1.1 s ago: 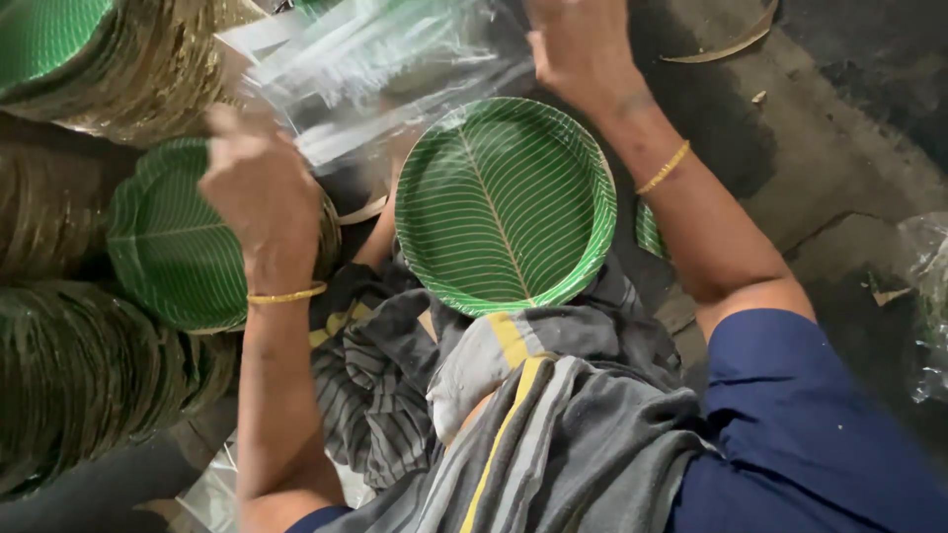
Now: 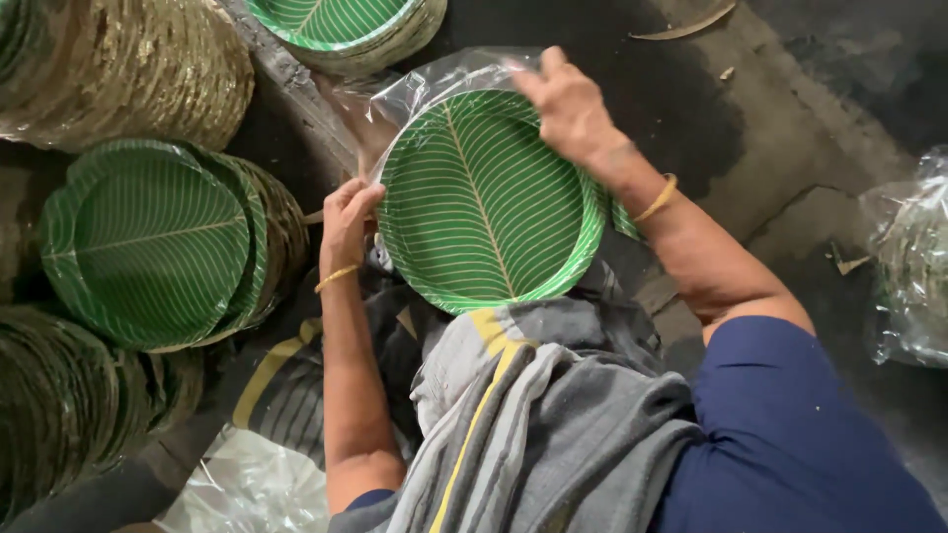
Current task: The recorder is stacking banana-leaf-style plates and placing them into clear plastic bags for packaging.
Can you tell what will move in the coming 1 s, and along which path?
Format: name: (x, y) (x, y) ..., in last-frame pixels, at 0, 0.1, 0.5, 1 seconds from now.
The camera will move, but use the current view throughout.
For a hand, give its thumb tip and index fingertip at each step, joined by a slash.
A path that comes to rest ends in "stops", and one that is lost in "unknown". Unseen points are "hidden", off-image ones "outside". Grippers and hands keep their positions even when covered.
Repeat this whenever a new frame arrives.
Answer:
stack of green leaf-pattern plates: (492, 203) (492, 203) (492, 203) (493, 170)
clear plastic bag: (437, 96) (441, 91) (471, 176) (493, 186)
left hand: (377, 185)/(380, 193) (380, 182)/(374, 187) (433, 303)/(418, 302) (357, 235)/(345, 237)
right hand: (546, 95)/(513, 71) (545, 98)/(499, 58) (618, 166)/(620, 157) (666, 142)/(665, 142)

